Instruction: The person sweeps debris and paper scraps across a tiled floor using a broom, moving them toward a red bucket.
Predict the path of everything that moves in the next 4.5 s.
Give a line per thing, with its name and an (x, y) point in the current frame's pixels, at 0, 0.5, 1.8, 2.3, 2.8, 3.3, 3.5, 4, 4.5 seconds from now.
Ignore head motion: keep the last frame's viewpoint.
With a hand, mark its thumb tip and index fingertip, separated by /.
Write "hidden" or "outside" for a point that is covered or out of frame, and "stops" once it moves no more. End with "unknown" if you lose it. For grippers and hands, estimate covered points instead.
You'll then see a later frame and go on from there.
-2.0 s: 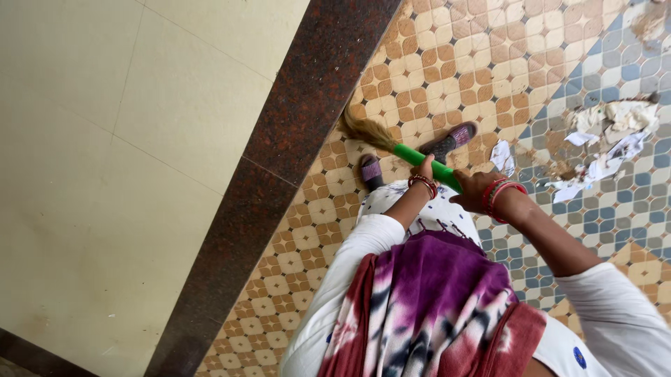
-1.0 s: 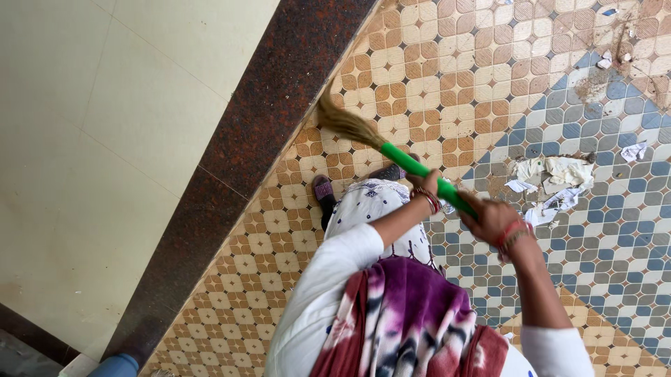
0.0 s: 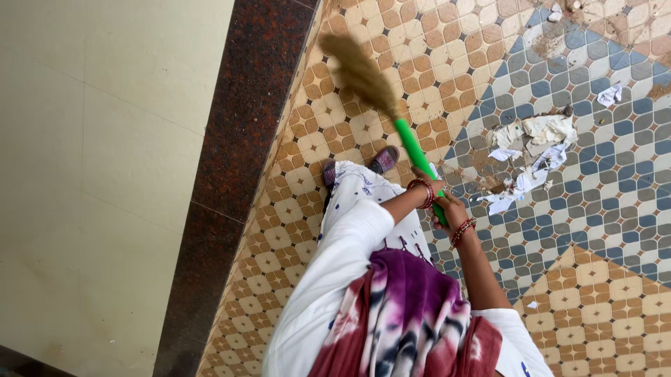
grass broom with green handle: (401, 124) (442, 76) (413, 2) outside outside outside outside outside outside
left hand: (445, 182)/(412, 168) (449, 169)/(425, 137) (460, 94)/(419, 77) (457, 80)/(428, 60) (469, 40)/(427, 23) outside outside outside outside
right hand: (435, 196)/(432, 194) (430, 188)/(437, 176) (438, 112)/(444, 102) (432, 103)/(441, 91) (454, 55)/(459, 50) (478, 5)/(478, 3) outside outside outside

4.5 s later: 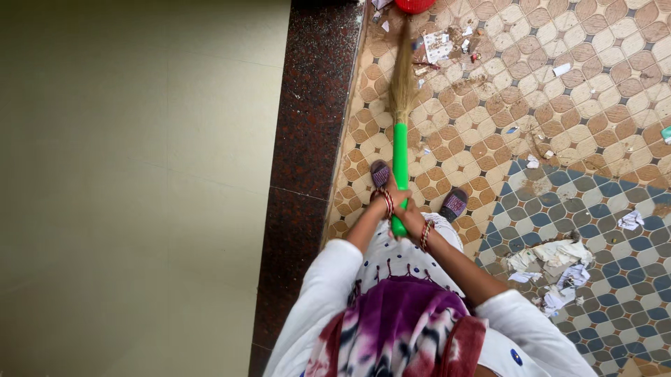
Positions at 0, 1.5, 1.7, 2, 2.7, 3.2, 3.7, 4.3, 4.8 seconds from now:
grass broom with green handle: (401, 128) (388, 125) (369, 104) (414, 117) (431, 135) (375, 143) (471, 183) (389, 230) (496, 242)
left hand: (411, 193)/(390, 169) (387, 201)/(369, 171) (391, 172)/(368, 149) (403, 181)/(390, 153) (420, 203)/(407, 172) (398, 209)/(374, 187) (451, 245)/(440, 209) (391, 261)/(387, 249) (362, 255)/(358, 245)
right hand: (392, 208)/(397, 202) (366, 217)/(381, 200) (373, 186)/(378, 178) (382, 190)/(389, 184) (398, 208)/(401, 203) (387, 225)/(390, 217) (423, 256)/(432, 250) (412, 285)/(422, 281) (455, 294)/(461, 297)

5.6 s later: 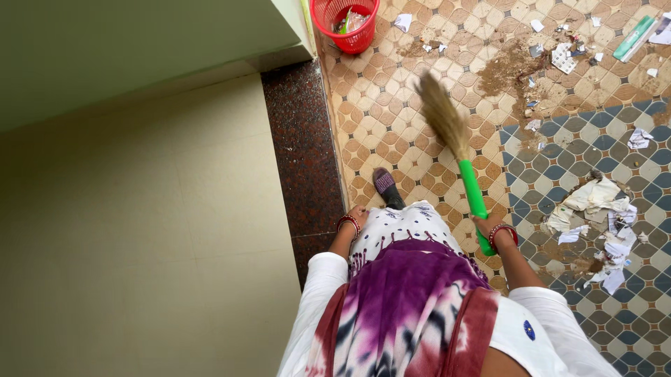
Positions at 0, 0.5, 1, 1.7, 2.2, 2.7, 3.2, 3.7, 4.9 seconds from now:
grass broom with green handle: (464, 164) (382, 141) (464, 89) (443, 59) (564, 67) (482, 17) (561, 24) (568, 40) (533, 125)
left hand: (371, 211)/(367, 206) (365, 183)/(362, 179) (365, 177)/(361, 175) (422, 110)/(419, 105) (424, 92)/(416, 89) (456, 39)/(450, 40) (460, 24)/(455, 25) (465, 29)/(459, 30) (461, 91)/(459, 88)
right hand: (465, 216)/(474, 224) (423, 187)/(428, 181) (471, 143)/(476, 152) (460, 116)/(471, 113) (529, 113)/(526, 126) (492, 85)/(503, 81) (529, 78)/(538, 89) (521, 102)/(535, 111) (499, 178)/(507, 185)

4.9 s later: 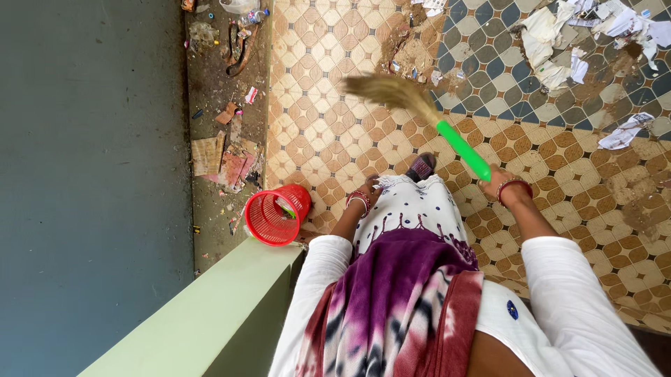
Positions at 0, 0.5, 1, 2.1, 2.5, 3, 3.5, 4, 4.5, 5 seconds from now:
grass broom with green handle: (441, 127) (445, 105) (493, 111) (465, 46) (421, 134) (369, 141) (447, 54) (427, 120) (510, 69) (459, 222)
large crumpled cream paper: (541, 42) (541, 42) (541, 42) (541, 42) (541, 42) (541, 42) (541, 42) (541, 42) outside outside
left hand: (384, 186)/(379, 180) (378, 193)/(372, 187) (385, 164)/(381, 158) (384, 98)/(387, 93) (358, 100)/(366, 91) (323, 66)/(330, 61) (361, 23)/(368, 18) (376, 14)/(385, 11) (392, 20)/(397, 15) (469, 66)/(474, 63)
right hand: (482, 181)/(492, 169) (478, 188)/(492, 173) (528, 178)/(540, 166) (429, 144)/(442, 149) (353, 173)/(355, 183) (310, 152)/(306, 161) (354, 108)/(363, 121) (366, 102)/(358, 115) (413, 124)/(419, 139) (423, 184)/(412, 188)

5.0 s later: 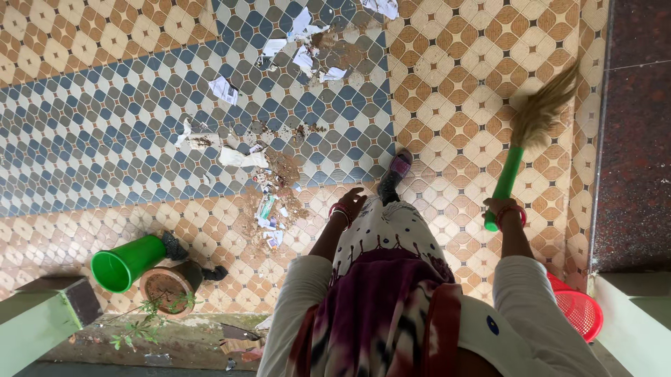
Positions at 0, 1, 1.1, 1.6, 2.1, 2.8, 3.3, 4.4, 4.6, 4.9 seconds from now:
grass broom with green handle: (516, 150) (531, 87) (537, 88) (367, 49) outside outside outside outside outside outside
long crumpled white paper scrap: (381, 6) (381, 6) (381, 6) outside outside stops
left hand: (367, 196)/(363, 187) (374, 148)/(369, 142) (370, 140)/(364, 134) (406, 90)/(397, 97) (498, 69)/(473, 72) outside/(465, 9) outside/(510, 15) outside outside outside
right hand: (479, 199)/(486, 204) (493, 149)/(500, 154) (492, 135)/(499, 142) (413, 108)/(423, 115) (464, 80)/(468, 84) (492, 23)/(491, 8) (504, 18)/(514, 15) outside outside outside

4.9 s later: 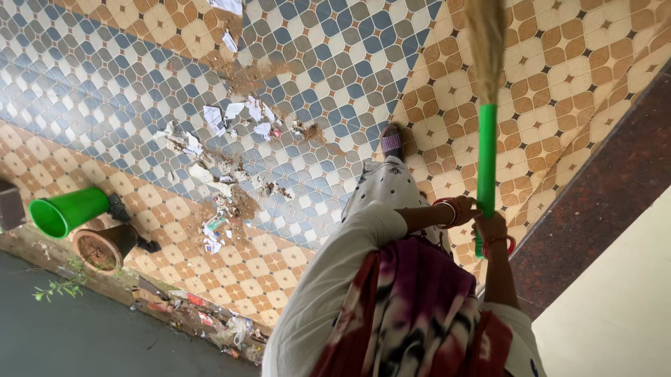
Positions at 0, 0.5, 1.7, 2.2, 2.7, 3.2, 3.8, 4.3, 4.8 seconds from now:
grass broom with green handle: (488, 110) (475, 139) (505, 56) outside outside outside outside outside outside
left hand: (479, 216)/(476, 207) (333, 177)/(324, 174) (386, 125)/(377, 121) (490, 26)/(482, 18) outside outside outside outside outside
right hand: (468, 215)/(476, 214) (446, 211)/(453, 216) (491, 140)/(497, 146) (563, 101)/(577, 105) (556, 59)/(559, 70) (596, 2)/(612, 10) (568, 1)/(570, 11) outside outside

